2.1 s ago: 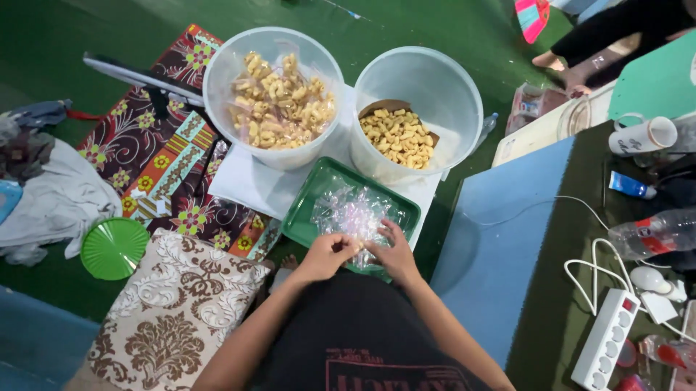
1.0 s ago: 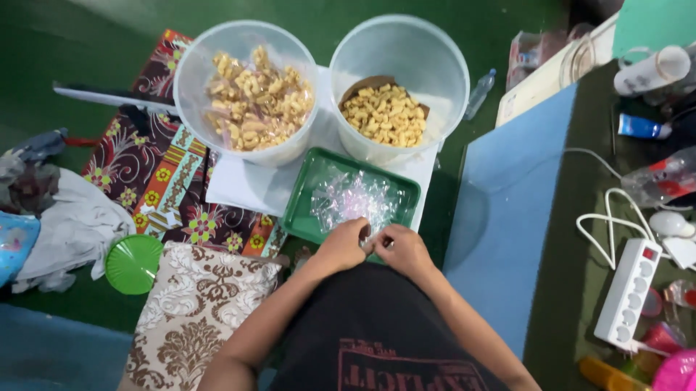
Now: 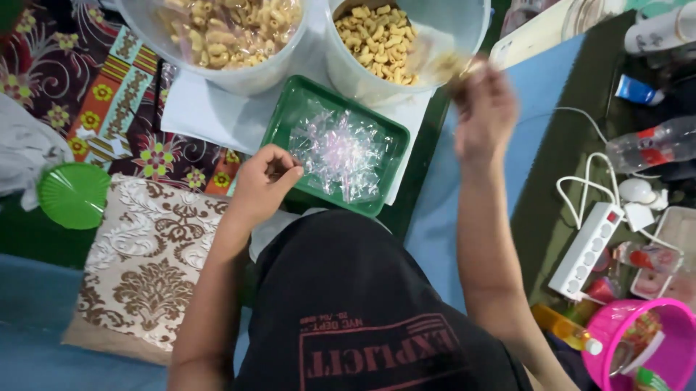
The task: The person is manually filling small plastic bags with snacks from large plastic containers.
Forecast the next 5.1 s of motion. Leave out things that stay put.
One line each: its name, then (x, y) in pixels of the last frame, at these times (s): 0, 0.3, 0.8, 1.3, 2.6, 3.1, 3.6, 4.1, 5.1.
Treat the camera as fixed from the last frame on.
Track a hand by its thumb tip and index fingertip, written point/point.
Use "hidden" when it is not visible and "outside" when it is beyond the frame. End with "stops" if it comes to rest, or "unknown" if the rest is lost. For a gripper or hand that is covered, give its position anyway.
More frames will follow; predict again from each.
small clear plastic snack bag: (439, 64) (418, 31) (426, 11) (352, 152) hidden hidden hidden hidden hidden
small clear plastic snack bag: hidden hidden hidden hidden outside (330, 185) (371, 183) (405, 189) (352, 167)
left hand: (297, 174)/(290, 170) (281, 189)/(277, 188) (253, 200)/(248, 200) (268, 183)/(263, 181) (196, 23)/(191, 2) (339, 212)/(340, 178) (361, 197)/(358, 192) (408, 194)/(403, 199) (340, 173)/(340, 169)
right hand: (477, 77)/(479, 59) (433, 15)/(431, 8) outside (362, 153)/(369, 137) (361, 198)/(363, 187) (336, 186)/(338, 169) (383, 177)/(381, 172) (405, 191)/(405, 188) (375, 160)/(373, 144)

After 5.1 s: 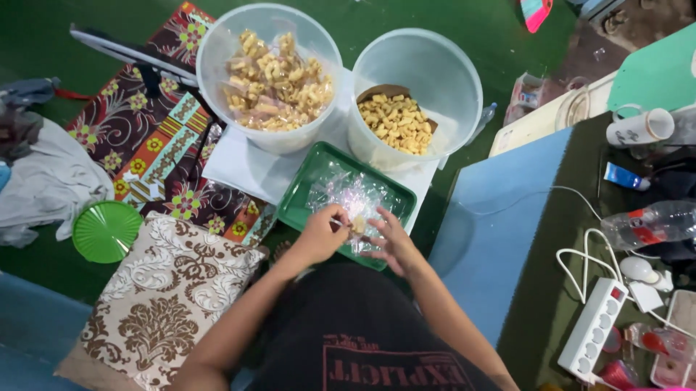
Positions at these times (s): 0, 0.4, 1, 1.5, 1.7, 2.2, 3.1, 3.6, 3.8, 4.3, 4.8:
small clear plastic snack bag: (358, 224) (378, 212) (417, 95) (366, 170) (367, 198) hidden hidden hidden hidden hidden hidden
small clear plastic snack bag: hidden hidden hidden hidden hidden hidden hidden (286, 90) (345, 174) (350, 206) (354, 232)
left hand: (346, 229)/(346, 225) (352, 225)/(346, 217) (331, 236)/(329, 234) (308, 243)/(303, 244) (308, 244)/(303, 245) (304, 243)/(302, 239) (261, 86)/(257, 89) (269, 98)/(269, 94) (328, 178)/(326, 177) (379, 252)/(373, 255) (351, 236)/(345, 232)
right hand: (378, 218)/(379, 208) (392, 215)/(392, 207) (429, 89)/(432, 83) (381, 167)/(385, 164) (373, 192)/(389, 180) (345, 223)/(346, 197) (385, 251)/(390, 249) (376, 226)/(377, 221) (367, 227)/(368, 215) (380, 244)/(379, 245) (358, 236)/(365, 235)

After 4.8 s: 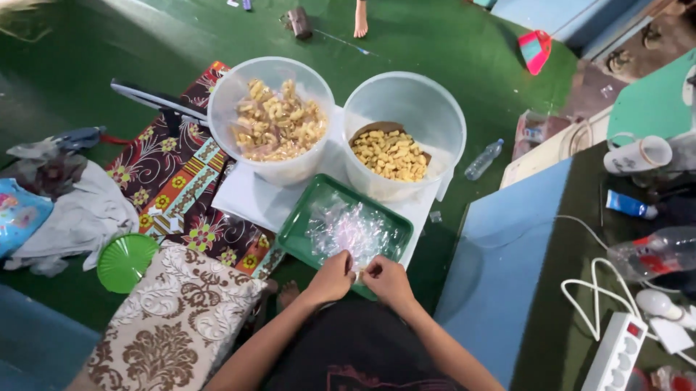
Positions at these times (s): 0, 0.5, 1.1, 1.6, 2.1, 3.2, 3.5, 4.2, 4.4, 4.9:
small clear plastic snack bag: (358, 270) (331, 259) (425, 197) (508, 108) (493, 102) (424, 124) (421, 127) (372, 226) hidden hidden
left hand: (354, 275)/(349, 270) (321, 259)/(320, 255) (340, 253)/(336, 252) (330, 266)/(327, 267) (326, 265)/(324, 264) (320, 270)/(317, 269) (313, 273)/(311, 272) (314, 273)/(311, 274) (310, 278)/(306, 279) (266, 172)/(262, 171)
right hand: (362, 275)/(368, 274) (351, 250)/(353, 242) (449, 190)/(442, 190) (541, 120)/(544, 109) (527, 112)/(526, 104) (439, 117)/(438, 110) (432, 121)/(433, 116) (380, 225)/(391, 215) (354, 249)/(352, 223) (356, 256)/(358, 236)

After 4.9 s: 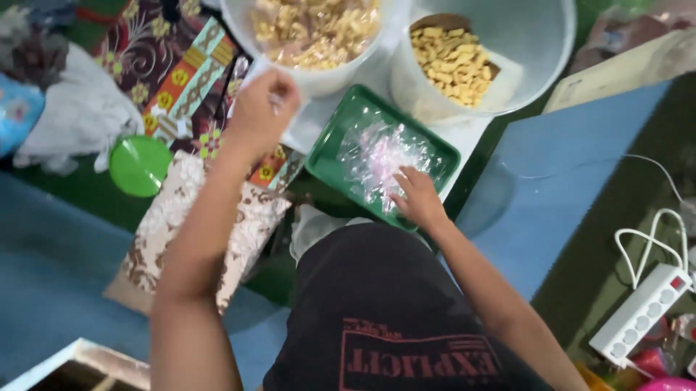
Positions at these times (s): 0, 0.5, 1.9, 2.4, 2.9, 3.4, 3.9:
small clear plastic snack bag: hidden hidden (366, 211) (382, 213) (387, 205) (395, 206) (435, 177)
left hand: (299, 99)/(293, 97) (268, 24)/(265, 23) (371, 216)/(368, 215) (387, 218)/(382, 223) (379, 213)/(374, 211) (376, 205)/(377, 201) (379, 200)/(377, 192)
right hand: (389, 195)/(394, 173) (399, 224)/(403, 210) (382, 205)/(393, 197) (386, 217)/(388, 215) (399, 214)/(403, 215) (408, 206)/(394, 190) (444, 182)/(452, 179)

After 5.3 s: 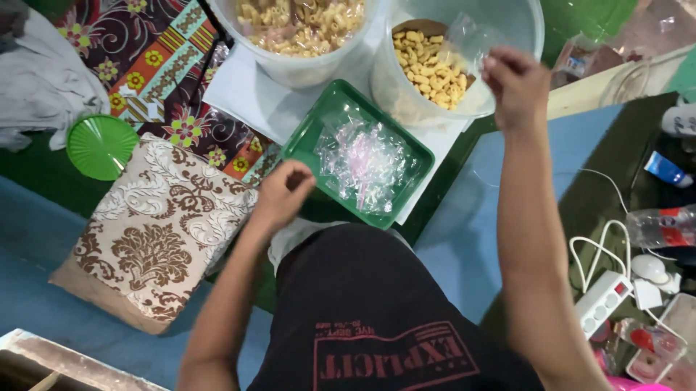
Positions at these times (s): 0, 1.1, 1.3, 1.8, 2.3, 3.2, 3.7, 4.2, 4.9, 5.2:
small clear plastic snack bag: hidden hidden (334, 44) (369, 202) (373, 193) (369, 209) (373, 212) (372, 214) (368, 203) (372, 198)
small clear plastic snack bag: hidden hidden (348, 33) (389, 189) (411, 195) (388, 224) (394, 221) (389, 224) (384, 209) (391, 200)
left hand: (311, 181)/(310, 181) (272, 7)/(266, 4) (313, 45)/(314, 44) (367, 205)/(363, 201) (362, 186)/(358, 186) (363, 202)/(363, 199) (367, 210)/(366, 211) (369, 214)/(365, 215) (362, 206)/(357, 200) (362, 199)/(361, 196)
right hand: (492, 62)/(496, 51) (417, 210)/(416, 203) (403, 202)/(410, 179) (376, 196)/(377, 183) (401, 205)/(406, 190) (383, 199)/(382, 191) (375, 207)/(375, 201) (375, 203)/(373, 201) (371, 211)/(378, 208) (374, 204)/(379, 193)

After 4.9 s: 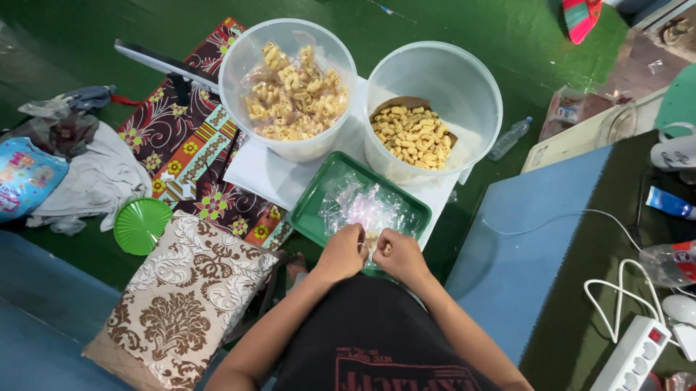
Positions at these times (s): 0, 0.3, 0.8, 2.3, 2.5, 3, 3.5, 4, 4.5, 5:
small clear plastic snack bag: (371, 245) (374, 240) (380, 233) (457, 104) (440, 137) (384, 226) hidden hidden hidden hidden
small clear plastic snack bag: (387, 250) (394, 241) (401, 258) hidden (470, 170) (410, 234) (433, 250) (440, 250) (421, 246) (381, 251)
left hand: (365, 248)/(361, 243) (364, 242)/(362, 238) (362, 236)/(359, 231) (343, 231)/(339, 230) (344, 232)/(340, 232) (364, 244)/(364, 228) (373, 244)/(377, 221) (441, 266)/(434, 242) (409, 243)/(406, 240) (380, 250)/(379, 252)
right hand: (375, 253)/(381, 250) (378, 246)/(382, 235) (390, 229)/(386, 227) (472, 101)/(472, 93) (456, 140)/(460, 135) (400, 222)/(408, 210) (446, 238)/(435, 226) (444, 242)/(446, 236) (425, 246)/(429, 236) (384, 252)/(386, 246)

